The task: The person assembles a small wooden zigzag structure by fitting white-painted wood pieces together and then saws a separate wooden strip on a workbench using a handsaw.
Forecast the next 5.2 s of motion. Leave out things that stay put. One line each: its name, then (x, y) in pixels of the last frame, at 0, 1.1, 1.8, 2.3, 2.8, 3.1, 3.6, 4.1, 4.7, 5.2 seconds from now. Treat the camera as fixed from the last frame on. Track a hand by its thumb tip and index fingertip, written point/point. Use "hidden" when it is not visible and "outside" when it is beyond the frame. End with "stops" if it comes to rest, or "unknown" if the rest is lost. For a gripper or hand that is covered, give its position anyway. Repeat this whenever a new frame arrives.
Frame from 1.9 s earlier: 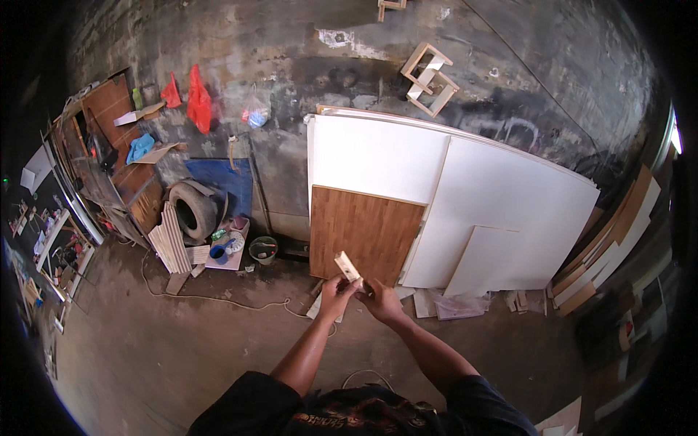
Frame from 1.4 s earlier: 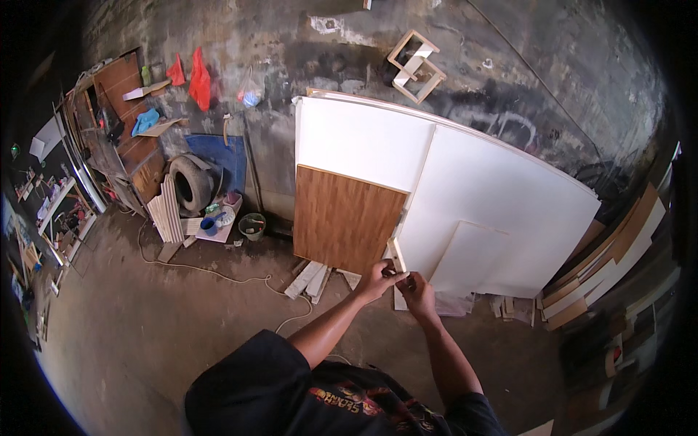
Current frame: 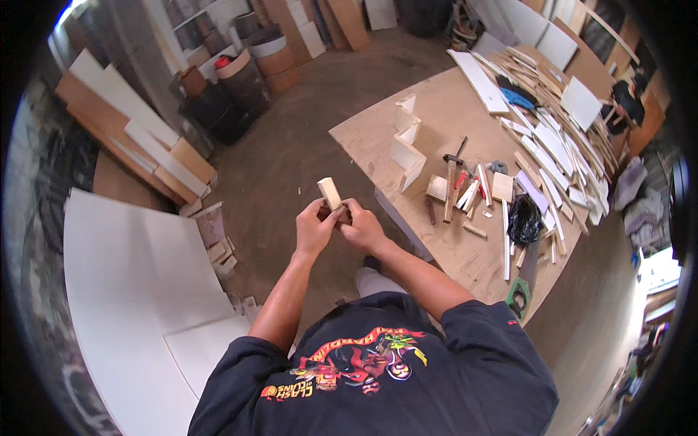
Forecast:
short wooden block: (330, 195) (425, 188) (409, 148) (422, 163) (423, 151) (417, 162) (421, 151) stops
white wooden zigzag structure: (407, 144) (407, 142) (403, 122) (404, 121) (406, 119) (406, 118) (416, 95) stops
left hand: (340, 210)/(334, 203) (399, 117)/(393, 122) (407, 98)/(399, 104) (413, 99)/(406, 105) (403, 121)/(401, 121) (406, 129)/(400, 132) (407, 106)/(409, 109) stops
right hand: (339, 224)/(343, 206) (411, 186)/(422, 195) (397, 152)/(405, 160) (407, 163)/(413, 169) (409, 149)/(412, 157) (408, 158)/(407, 164) (410, 148)/(413, 151) (409, 149)/(415, 152) (412, 149)/(420, 151) (414, 148)/(422, 151)

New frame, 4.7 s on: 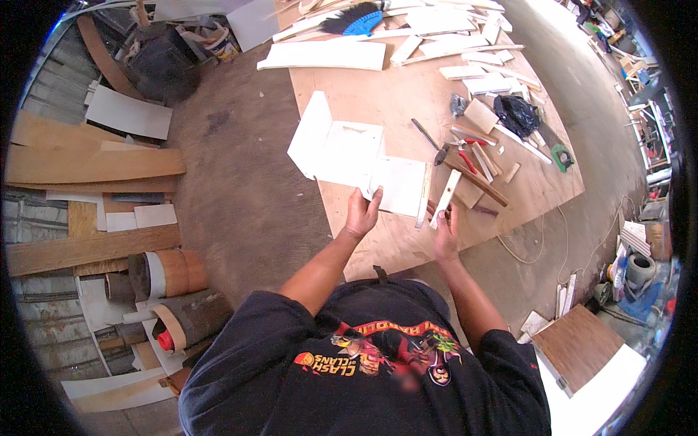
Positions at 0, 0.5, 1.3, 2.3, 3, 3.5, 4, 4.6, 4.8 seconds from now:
short wooden block: (446, 196) (444, 192) (433, 180) (408, 169) stops
white wooden zigzag structure: (360, 160) (357, 160) (370, 180) stops
left hand: (380, 190)/(378, 181) (378, 188)/(374, 179) (378, 179)/(365, 177) (413, 177)/(407, 180) (418, 178)/(406, 177) (418, 181)/(408, 180) stops
right hand: (440, 211)/(438, 198) (439, 206)/(438, 195) (426, 198)/(432, 193) (413, 201)/(423, 195) (412, 196)/(422, 193) (412, 196)/(422, 196) stops

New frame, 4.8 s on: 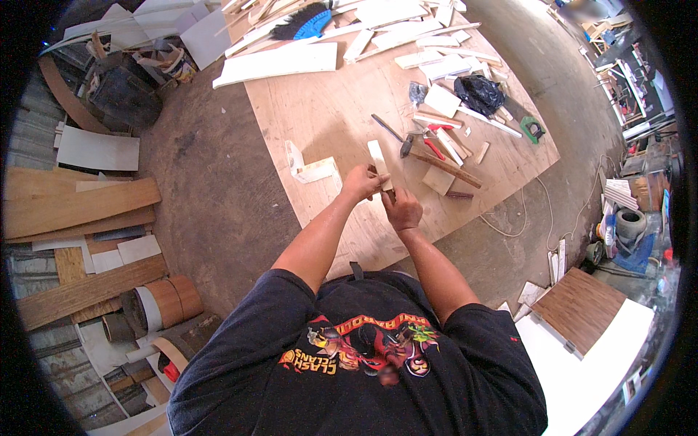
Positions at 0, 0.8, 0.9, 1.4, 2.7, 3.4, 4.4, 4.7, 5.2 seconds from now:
short wooden block: (380, 165) (380, 156) (384, 151) (415, 156) (449, 133) (472, 121) (502, 115) (483, 83) (491, 89)
handsaw with green handle: (521, 117) (521, 117) (521, 117) (521, 117) (521, 117) (521, 117) (505, 104) (509, 109) (509, 109)
left hand: (389, 177)/(379, 179) (389, 170)/(377, 167) (396, 163)/(382, 160) (431, 166)/(418, 164) (462, 137)/(453, 137) (482, 120)/(478, 124) (509, 112)/(503, 116) (492, 84)/(486, 88) (493, 84)/(488, 90)
right hand: (382, 193)/(394, 194) (401, 189)/(412, 179) (420, 177)/(428, 170) (447, 157)/(450, 148) (483, 117)/(498, 104) (487, 115)/(486, 103) (516, 111)/(512, 106) (496, 77)/(494, 72) (480, 68)/(479, 63)

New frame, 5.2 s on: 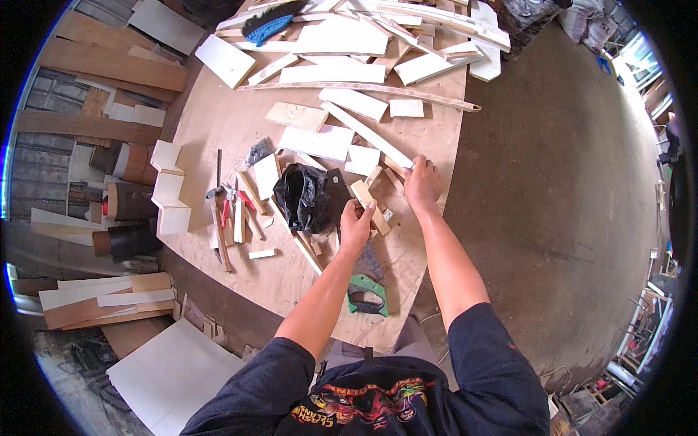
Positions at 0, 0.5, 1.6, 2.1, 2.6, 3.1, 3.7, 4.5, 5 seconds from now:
short wooden block: (370, 206) (346, 226) (306, 266) (305, 273) (310, 267) (307, 263) (299, 262) (293, 256) (273, 257)
long white wooden strip: (368, 134) (353, 188) (291, 236) (298, 247) (304, 247) (303, 244) (294, 246) (288, 241) (266, 241)
left hand: (374, 203)/(370, 204) (355, 225)/(354, 227) (303, 264)/(311, 258) (304, 273)/(308, 265) (310, 267)/(311, 259) (312, 264)/(314, 260) (306, 265)/(310, 262) (296, 255)/(305, 254) (282, 256)/(288, 255)
right hand: (406, 169)/(416, 162) (396, 222)/(389, 230) (324, 289)/(325, 279) (323, 297)/(329, 284) (328, 297)/(331, 283) (325, 297)/(327, 283) (315, 299)/(317, 285) (315, 294)/(316, 278) (297, 293)/(298, 277)

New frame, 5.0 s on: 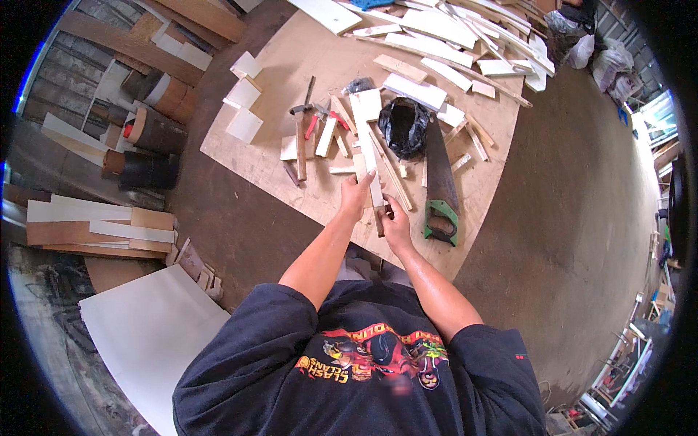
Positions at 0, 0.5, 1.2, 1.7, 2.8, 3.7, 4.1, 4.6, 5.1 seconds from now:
short wooden block: (360, 172) (319, 146) (289, 129) (291, 124) (297, 117) (300, 112) (298, 110) (285, 94) (292, 95)
long white wooden strip: (366, 150) (322, 120) (299, 111) (302, 107) (318, 97) (319, 94) (316, 91) (294, 80) (299, 81)
black pen: hidden hidden (319, 99) (327, 98) (303, 108) (305, 104) (308, 106) (323, 108) (316, 132)
left hand: (373, 171)/(374, 175) (327, 142)/(330, 146) (295, 130)/(291, 142) (298, 125)/(288, 137) (291, 125)/(288, 124) (293, 120)/(290, 118) (293, 119)/(290, 117) (294, 93)/(297, 100) (301, 94)/(305, 99)
right hand: (379, 210)/(382, 194) (335, 179)/(338, 163) (320, 107)/(319, 107) (324, 106)/(329, 104) (298, 107)/(298, 102) (300, 101)/(301, 96) (303, 104)/(303, 99) (317, 104)/(319, 99) (311, 123)/(313, 117)

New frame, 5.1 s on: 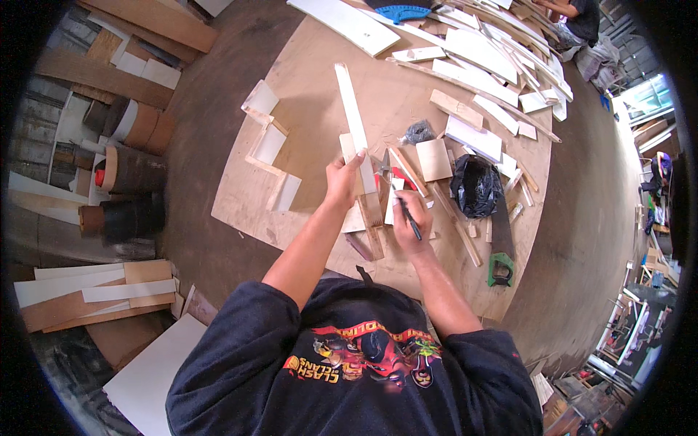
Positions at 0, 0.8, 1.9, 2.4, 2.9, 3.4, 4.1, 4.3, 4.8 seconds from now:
short wooden block: (348, 153) (383, 182) (488, 232) (508, 235) (510, 241) (507, 237) (499, 268) stops
long white wooden strip: (356, 133) (399, 160) (504, 229) (520, 235) (521, 247) (518, 241) (517, 242) (515, 243) (519, 247)
handsaw with green handle: (501, 237) (501, 237) (494, 226) (517, 253) (530, 297) (522, 300) (526, 304) (525, 306) (530, 310)
black pen: (410, 219) (414, 181) stops
left hand: (362, 153)/(365, 157) (397, 189)/(388, 192) (489, 245)/(480, 237) (508, 249)/(500, 237) (506, 249)/(502, 243) (503, 239)/(503, 230) (504, 246)/(505, 236) (502, 244)/(507, 236) (512, 247)/(515, 241)
right hand: (395, 203)/(397, 196) (417, 188)/(412, 172) (477, 274)/(488, 267) (493, 291)/(499, 290) (501, 327)/(503, 328) (495, 327)/(496, 329) (503, 330)/(503, 332) (503, 332)/(502, 335) (504, 339)/(505, 341)

